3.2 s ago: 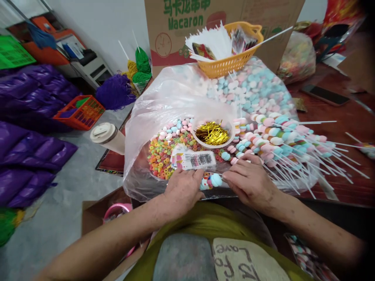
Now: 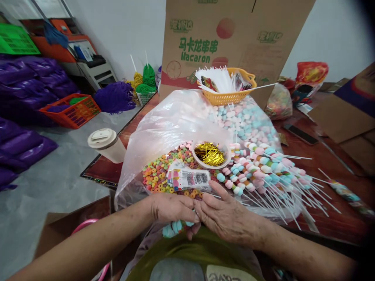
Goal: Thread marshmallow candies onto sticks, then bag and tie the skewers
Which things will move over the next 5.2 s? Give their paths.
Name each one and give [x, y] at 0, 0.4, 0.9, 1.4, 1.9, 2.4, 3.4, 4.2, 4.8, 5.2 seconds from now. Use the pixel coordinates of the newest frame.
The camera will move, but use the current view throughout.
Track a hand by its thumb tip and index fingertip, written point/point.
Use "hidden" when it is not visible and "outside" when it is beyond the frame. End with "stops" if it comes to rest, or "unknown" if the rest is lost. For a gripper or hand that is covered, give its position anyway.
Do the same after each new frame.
blue-ended marshmallow skewer: [178, 226] [187, 194] [181, 197] [184, 211] [182, 215] [182, 228] [193, 173] hidden hidden hidden
clear printed candy bag: [176, 228] [191, 192] [180, 199] [183, 213] [180, 218] [181, 231] [193, 172] hidden hidden hidden
clear printed candy bag: hidden hidden hidden hidden hidden hidden hidden [198, 178] [185, 173] [198, 201]
gold twist tie: hidden hidden [209, 157] [190, 189] [187, 192] [187, 210] hidden hidden hidden hidden
left hand: [205, 222]/[196, 234] [189, 196]/[192, 198] [189, 177]/[187, 180] [191, 194]/[192, 200] [190, 196]/[194, 205] [186, 213]/[198, 196] [191, 198]/[193, 208] [192, 176]/[189, 178] [187, 178]/[181, 181] [200, 205]/[200, 202]
right hand: [204, 218]/[197, 212] [202, 174]/[206, 186] [210, 160]/[209, 166] [193, 193]/[198, 204] [190, 195]/[198, 206] [188, 213]/[192, 224] [185, 201]/[187, 212] [275, 237]/[275, 227] [198, 195]/[194, 187] [208, 206]/[210, 215]

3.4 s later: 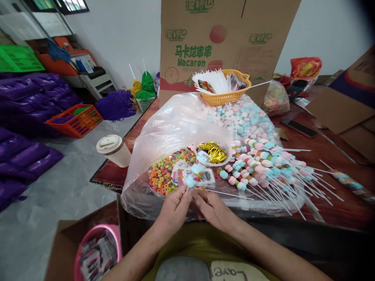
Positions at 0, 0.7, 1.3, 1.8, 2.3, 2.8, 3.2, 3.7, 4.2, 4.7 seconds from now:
clear printed candy bag: hidden [201, 175] [189, 170] [203, 196] [214, 199] [217, 196] [207, 187] [205, 189] [207, 191] [206, 193]
blue and pink marshmallow skewer: hidden hidden [233, 179] [233, 179] [233, 179] [233, 179] [231, 179] [235, 192] [236, 194] [236, 197]
left hand: [196, 191]/[198, 202] [196, 174]/[193, 176] [191, 174]/[185, 178] [205, 200]/[205, 196] [219, 204]/[214, 205] [217, 200]/[212, 202] [200, 190]/[203, 193] [198, 190]/[202, 192] [200, 191]/[201, 197] [202, 193]/[201, 199]
right hand: [191, 195]/[193, 205] [279, 226]/[279, 217] [203, 190]/[198, 183] [212, 200]/[215, 208] [221, 194]/[228, 206] [225, 192]/[229, 204] [254, 192]/[251, 195] [271, 207]/[259, 202] [273, 210]/[264, 204] [276, 213]/[264, 206]

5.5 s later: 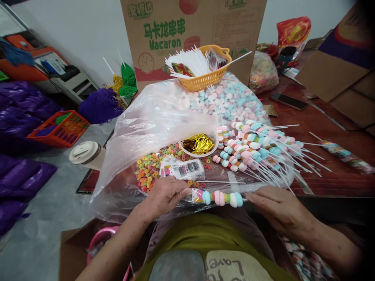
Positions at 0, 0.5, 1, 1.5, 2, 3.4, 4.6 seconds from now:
clear printed candy bag: [192, 195] [193, 194] [196, 200] [195, 194] [193, 195] [186, 214] [200, 192]
blue and pink marshmallow skewer: [219, 198] [217, 193] [207, 197] [208, 194] [203, 195] [194, 209] [199, 192]
left hand: [188, 192]/[187, 195] [194, 209]/[192, 191] [205, 222]/[198, 204] [194, 211]/[198, 192] [205, 215]/[203, 201] [226, 231]/[223, 201] [206, 206]/[203, 196]
right hand: [257, 202]/[243, 199] [253, 195]/[243, 193] [240, 194]/[234, 198] [240, 193]/[236, 197] [238, 193]/[231, 194] [220, 201]/[221, 202] [212, 188]/[210, 193]

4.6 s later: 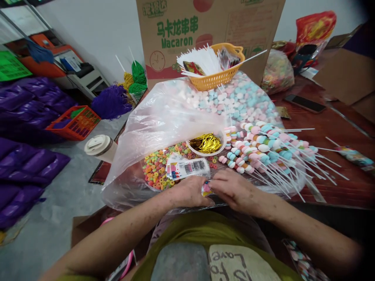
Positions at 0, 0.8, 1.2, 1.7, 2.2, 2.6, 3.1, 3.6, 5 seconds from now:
clear printed candy bag: [205, 190] [201, 205] [205, 189] [197, 204] [191, 193] [187, 185] [183, 191] [191, 205] [178, 172]
blue and pink marshmallow skewer: [204, 190] [199, 206] [203, 193] [197, 204] [191, 193] [187, 185] [183, 191] [191, 205] [179, 173]
gold twist tie: hidden hidden hidden hidden hidden [205, 141] [195, 161] [193, 184] hidden
left hand: [211, 204]/[208, 194] [213, 190]/[214, 201] [205, 182]/[204, 194] [212, 193]/[209, 205] [206, 201]/[206, 200] [191, 176]/[190, 180] [189, 172]/[188, 175] [196, 188]/[195, 198] [182, 179]/[195, 181]
right hand: [218, 187]/[216, 192] [220, 178]/[231, 185] [210, 185]/[212, 187] [214, 185]/[210, 186] [211, 200]/[213, 209] [208, 149]/[208, 153] [202, 162]/[205, 169] [192, 187]/[201, 194] [180, 187]/[188, 197]

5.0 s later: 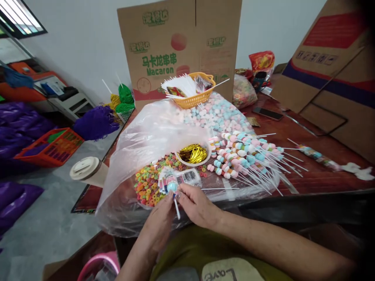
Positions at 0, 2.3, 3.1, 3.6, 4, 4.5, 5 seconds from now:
stack of printed candy bags: [183, 180] [188, 179] [180, 181] [173, 183] [179, 182] [186, 182] [182, 179]
left hand: [176, 190]/[188, 190] [185, 190]/[179, 178] unknown
right hand: [174, 198]/[183, 206] [229, 178]/[231, 174] [223, 175]/[222, 175] [185, 183]/[183, 171] [193, 178]/[188, 171] [194, 175]/[194, 177] [196, 185]/[199, 190]

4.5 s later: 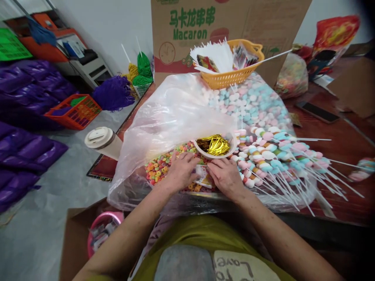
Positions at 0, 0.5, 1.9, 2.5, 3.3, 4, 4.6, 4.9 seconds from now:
pink and white marshmallow skewer: hidden [249, 177] [246, 176] [241, 194] [227, 203] [225, 199] [221, 188] [224, 196]
clear printed candy bag: hidden [203, 177] [205, 175] [214, 188] [216, 208] [215, 201] [208, 187] [210, 196]
left hand: [198, 174]/[199, 164] [205, 187]/[204, 177] [196, 183]/[202, 181] [217, 215]/[214, 182] [227, 243]/[219, 218] [219, 216]/[233, 175] [205, 197]/[206, 187] [215, 223]/[208, 208]
right hand: [210, 169]/[208, 170] [213, 182]/[215, 188] [288, 197]/[281, 188] [285, 204]/[269, 199] [261, 195]/[251, 193] [262, 202]/[252, 202] [255, 194]/[246, 194] [263, 198]/[251, 194]

